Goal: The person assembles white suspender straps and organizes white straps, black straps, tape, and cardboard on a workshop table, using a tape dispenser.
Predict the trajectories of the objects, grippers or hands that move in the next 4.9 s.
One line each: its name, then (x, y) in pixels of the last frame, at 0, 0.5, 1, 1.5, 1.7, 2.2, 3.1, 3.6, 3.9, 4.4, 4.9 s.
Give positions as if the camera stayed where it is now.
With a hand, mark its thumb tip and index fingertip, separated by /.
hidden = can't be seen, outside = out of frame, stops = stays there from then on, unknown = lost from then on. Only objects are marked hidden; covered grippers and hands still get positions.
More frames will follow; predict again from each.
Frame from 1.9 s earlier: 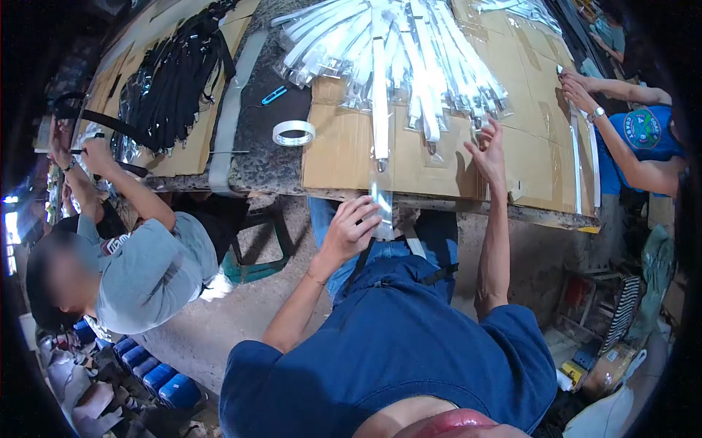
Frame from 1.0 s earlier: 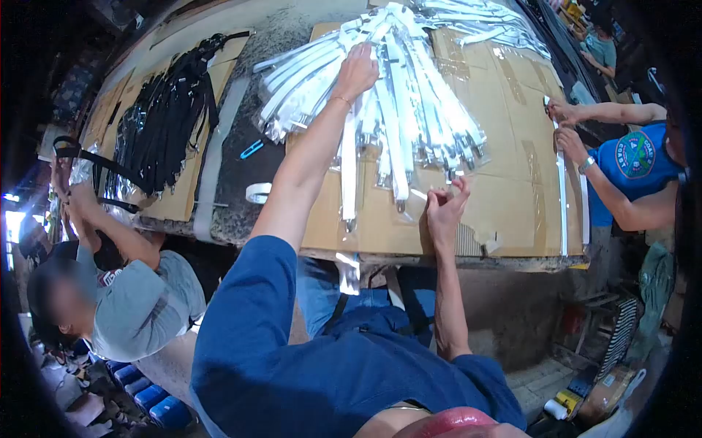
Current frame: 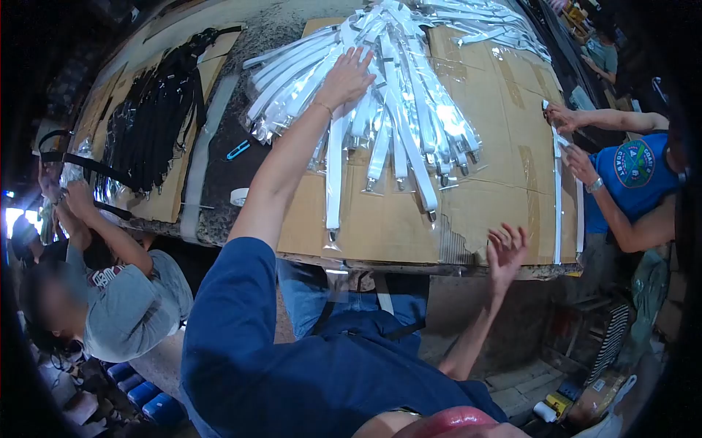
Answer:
white suspender strap in clear sleeve: (336, 145) (327, 157) (324, 166) (328, 157) (326, 162) (329, 159) (334, 154) (333, 145) (331, 146) (329, 157) (321, 199)
roll of clear tape: (239, 197) (239, 197) (239, 197) (239, 197) (239, 197) (239, 197) (239, 197) (239, 197) (239, 197) (239, 197) (255, 209)
left hand: (374, 76)/(370, 53) (303, 190)/(311, 166) (321, 267)/(331, 258) (331, 204)/(325, 198) (326, 199)/(316, 183) (331, 209)/(330, 196) (333, 211)/(330, 196) (333, 210)/(330, 195) (328, 217)/(328, 199) (343, 263)/(342, 231) (267, 194)/(257, 184)
right hand: (486, 245)/(518, 224) (391, 210)/(392, 196) (375, 232)/(383, 212) (337, 190)/(353, 166) (339, 180)/(358, 159) (353, 165)/(360, 160) (332, 176)/(336, 171) (331, 174)/(332, 168) (335, 181)/(330, 173) (365, 215)/(361, 200) (282, 196)/(278, 182)

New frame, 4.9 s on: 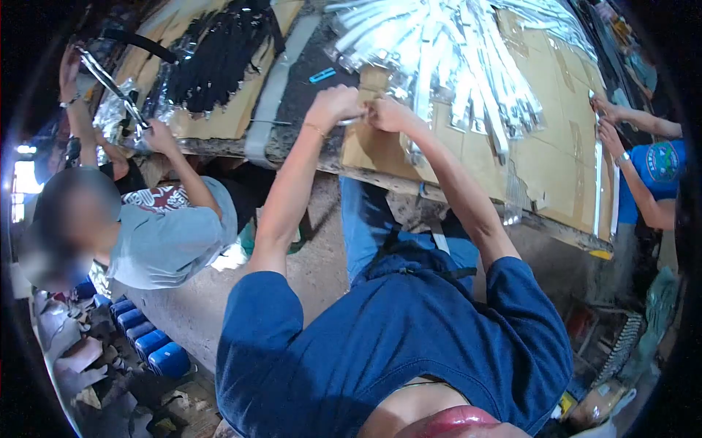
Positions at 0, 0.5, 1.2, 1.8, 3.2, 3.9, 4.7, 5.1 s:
roll of clear tape: (349, 118) (365, 184) (400, 223) (405, 227) (400, 217) (399, 214) (379, 217) (383, 207)
left hand: (363, 107)/(351, 99) (375, 203)/(379, 181) (411, 223)/(415, 221) (416, 225)/(416, 223) (414, 214)/(418, 212) (412, 210)/(417, 205) (390, 210)/(395, 207) (391, 208)/(396, 195)
right hand: (370, 116)/(367, 104) (394, 187)/(393, 182) (417, 217)/(415, 202) (426, 213)/(428, 194) (423, 204)/(420, 198) (420, 199)/(419, 194) (421, 195)/(422, 187) (393, 202)/(412, 169)

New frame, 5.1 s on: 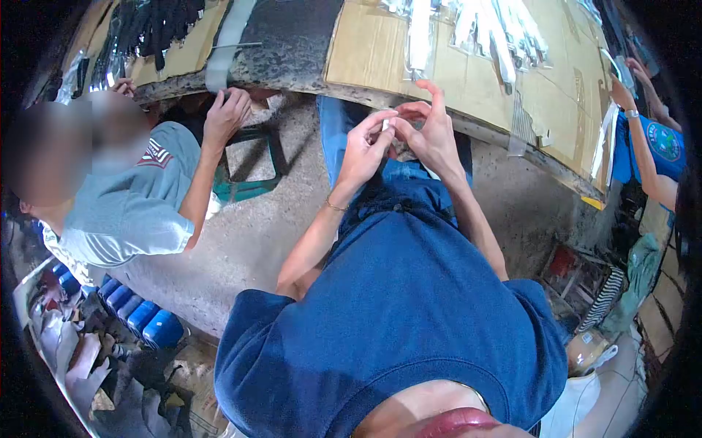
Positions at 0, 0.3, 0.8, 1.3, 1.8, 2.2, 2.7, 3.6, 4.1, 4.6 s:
roll of clear tape: (386, 126) (379, 108) (337, 35) (305, 20) (319, 22) stops
left hand: (393, 128)/(397, 114) (387, 118)/(375, 91) (354, 30)/(327, 36) (349, 29)/(336, 15) (494, 120)/(519, 107) (512, 149)/(542, 152) (541, 140)/(546, 135) (511, 68)/(501, 52) (507, 70)/(500, 62) (503, 69)/(498, 62)
right hand: (396, 120)/(419, 83) (393, 107)/(416, 77) (366, 28)/(399, 10) (402, 26)/(417, 13) (563, 148)/(562, 144) (573, 172)/(574, 168) (570, 158)/(572, 151) (541, 84)/(540, 82) (519, 50)/(518, 47) (501, 45)/(499, 42)

